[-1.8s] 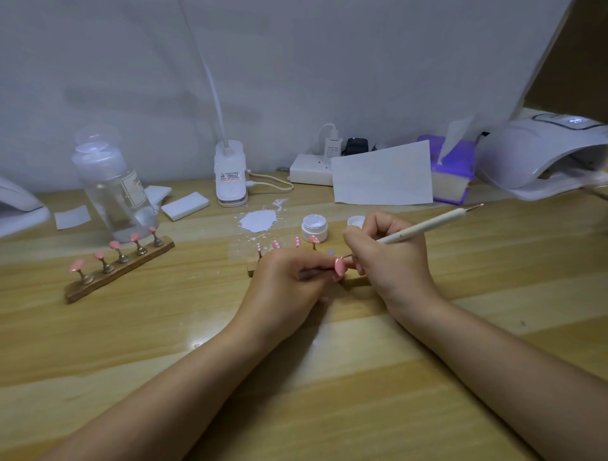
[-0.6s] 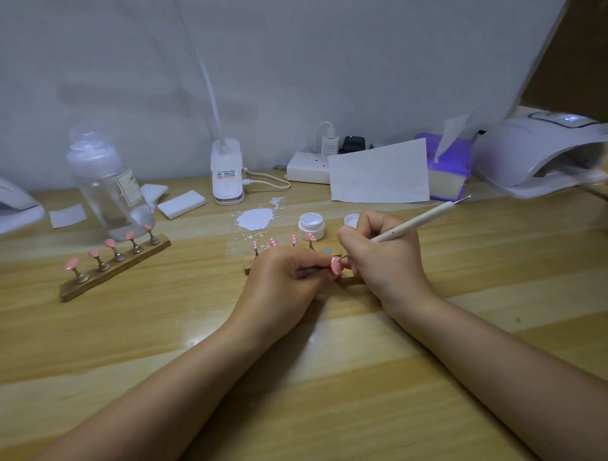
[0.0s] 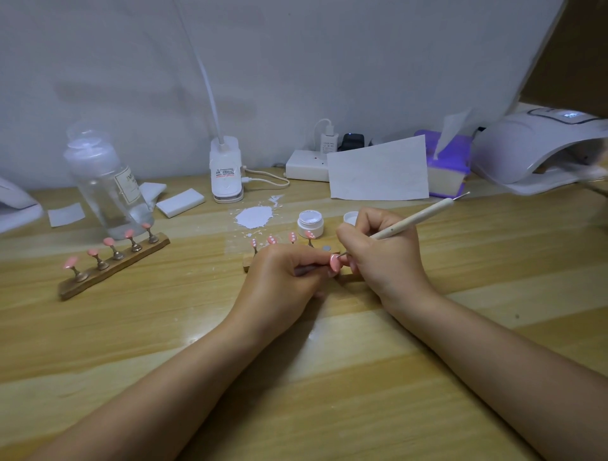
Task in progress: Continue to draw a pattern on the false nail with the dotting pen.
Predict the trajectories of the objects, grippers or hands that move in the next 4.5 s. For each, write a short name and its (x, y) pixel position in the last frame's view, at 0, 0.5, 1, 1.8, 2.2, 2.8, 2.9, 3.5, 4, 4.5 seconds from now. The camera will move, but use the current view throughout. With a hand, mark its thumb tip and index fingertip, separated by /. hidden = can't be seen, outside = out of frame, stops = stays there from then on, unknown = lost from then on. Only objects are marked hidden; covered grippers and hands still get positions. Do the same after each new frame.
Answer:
left hand: (338, 264)/(355, 248) (338, 265)/(354, 259) (337, 266)/(354, 261) (335, 265)/(353, 253) (335, 266)/(353, 261) (334, 265)/(355, 253) (334, 265)/(355, 252) (335, 266)/(354, 261) (336, 266)/(353, 263) (337, 265)/(356, 258)

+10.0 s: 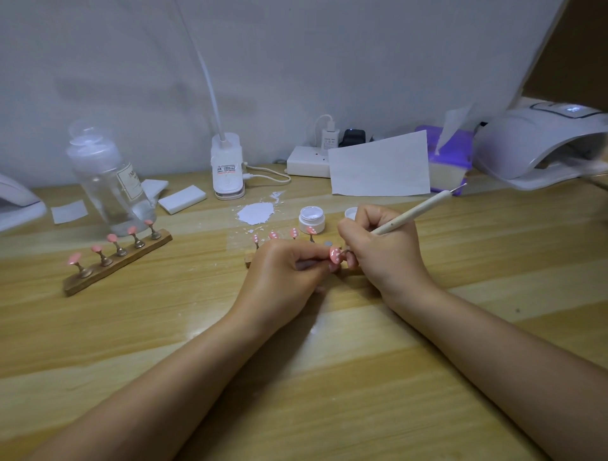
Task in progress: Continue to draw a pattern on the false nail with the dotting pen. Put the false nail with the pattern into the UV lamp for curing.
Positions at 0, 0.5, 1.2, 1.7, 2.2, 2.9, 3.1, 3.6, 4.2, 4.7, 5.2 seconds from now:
white dotting pen: (405, 218) (409, 217) (416, 221) (394, 243) (406, 228) (397, 228) (389, 228) (344, 241) stops
pink false nail on metal peg: (335, 256) (336, 255) (336, 254) (323, 231) (339, 214) (327, 230) (326, 227) (328, 214) (423, 179) outside (583, 152)
wooden rack of dotted pink nails: (297, 255) (297, 255) (297, 255) (297, 255) (297, 255) (294, 253) (291, 249) (290, 228) (365, 204) (587, 107) (573, 127)
left hand: (337, 261)/(354, 255) (339, 260)/(354, 257) (337, 260)/(351, 262) (331, 239)/(341, 231) (302, 201)/(302, 184) (281, 257)/(277, 214) (275, 248)/(273, 208) (271, 235)/(260, 198) (339, 214)/(339, 163) (571, 140)/(580, 144) (570, 161)/(604, 165)
right hand: (333, 224)/(359, 240) (338, 220)/(361, 237) (339, 198)/(361, 229) (320, 229)/(341, 216) (335, 209)/(362, 198) (350, 191)/(343, 210) (360, 200)/(358, 194) (355, 224)/(328, 216) (433, 191)/(413, 204) outside (569, 160)/(568, 160)

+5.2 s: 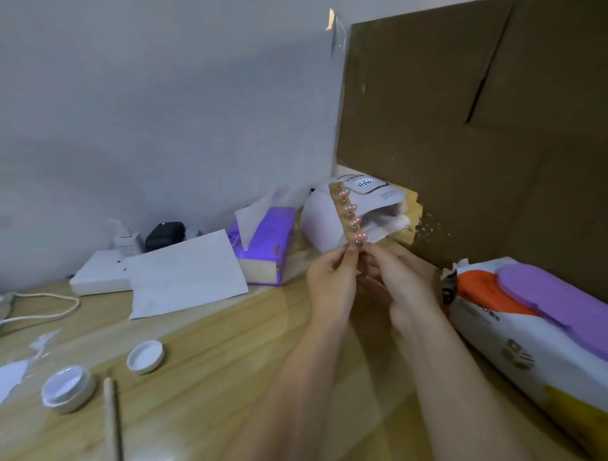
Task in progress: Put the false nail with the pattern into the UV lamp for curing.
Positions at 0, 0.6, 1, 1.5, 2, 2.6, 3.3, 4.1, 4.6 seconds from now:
pink false nail on metal peg: (360, 238) (342, 234) (355, 242) (372, 252) hidden hidden hidden hidden hidden
wooden rack of dotted pink nails: (348, 215) (333, 207) (371, 222) (384, 242) (374, 249) (365, 243) (357, 226) hidden hidden
wooden rack of false nails: hidden (354, 255) (351, 261) (348, 269) (343, 279) stops
left hand: (354, 246)/(373, 254) (333, 235)/(348, 233) (356, 247)/(372, 251) (362, 255)/(371, 268) (362, 257)/(370, 272) (355, 253)/(363, 273) (351, 259)/(364, 260) (343, 252)/(357, 261) (365, 349)/(373, 338)
right hand: (353, 245)/(350, 248) (369, 233)/(369, 234) (378, 248)/(387, 251) (398, 250)/(398, 255) (370, 257)/(364, 260) (369, 251)/(363, 246) (386, 193)/(367, 187) (353, 186)/(352, 175) (275, 151)/(256, 153)

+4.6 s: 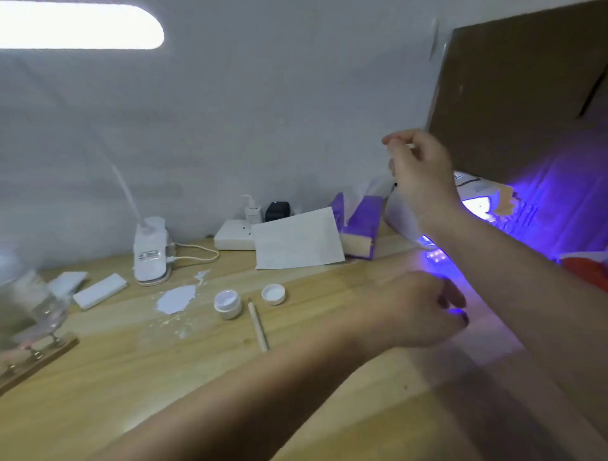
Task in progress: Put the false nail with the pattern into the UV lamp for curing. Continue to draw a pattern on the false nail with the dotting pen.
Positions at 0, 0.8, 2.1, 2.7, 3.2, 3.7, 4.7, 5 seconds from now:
white dotting pen: (258, 327) (258, 327) (273, 333) (291, 263) (289, 261) (281, 261) (248, 267) (247, 268)
wooden rack of plain pink nails: (27, 368) (27, 368) (206, 357) (185, 352) stops
small pink false nail on metal peg: hidden (239, 330) (239, 330) (239, 330) (242, 336) (223, 356) (218, 358) (216, 355)
left hand: (462, 302)/(468, 297) outside (178, 362)/(179, 331) (248, 335)/(241, 315) (245, 329)/(239, 336) (221, 363)/(228, 361) (221, 354)/(226, 355) (217, 353)/(223, 355)
right hand: (392, 141)/(381, 141) (255, 273)/(276, 302) (255, 312)/(271, 327) (282, 252)/(275, 262) (275, 253)/(273, 255) (245, 236)/(233, 266) (214, 269)/(219, 287) (215, 269)/(220, 288)

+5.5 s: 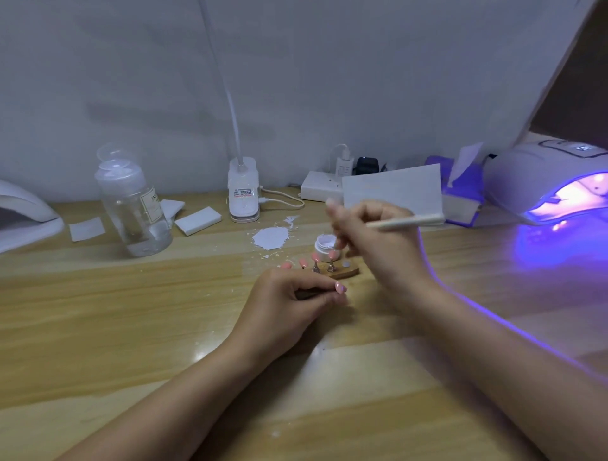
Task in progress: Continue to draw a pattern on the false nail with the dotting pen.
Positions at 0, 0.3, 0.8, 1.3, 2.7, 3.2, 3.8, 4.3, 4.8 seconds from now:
white dotting pen: (394, 224) (416, 261) (408, 258) stops
left hand: (345, 296)/(352, 293) (344, 296)/(355, 278) (342, 297)/(358, 275) (342, 297)/(352, 281) (342, 295)/(354, 281) (340, 295)/(350, 285) (340, 296)/(348, 286) (340, 296)/(350, 280) (338, 295)/(347, 285)
right hand: (327, 196)/(339, 231) (333, 247)/(372, 275) (330, 256)/(366, 282) (330, 259)/(360, 286) (332, 259)/(363, 285) stops

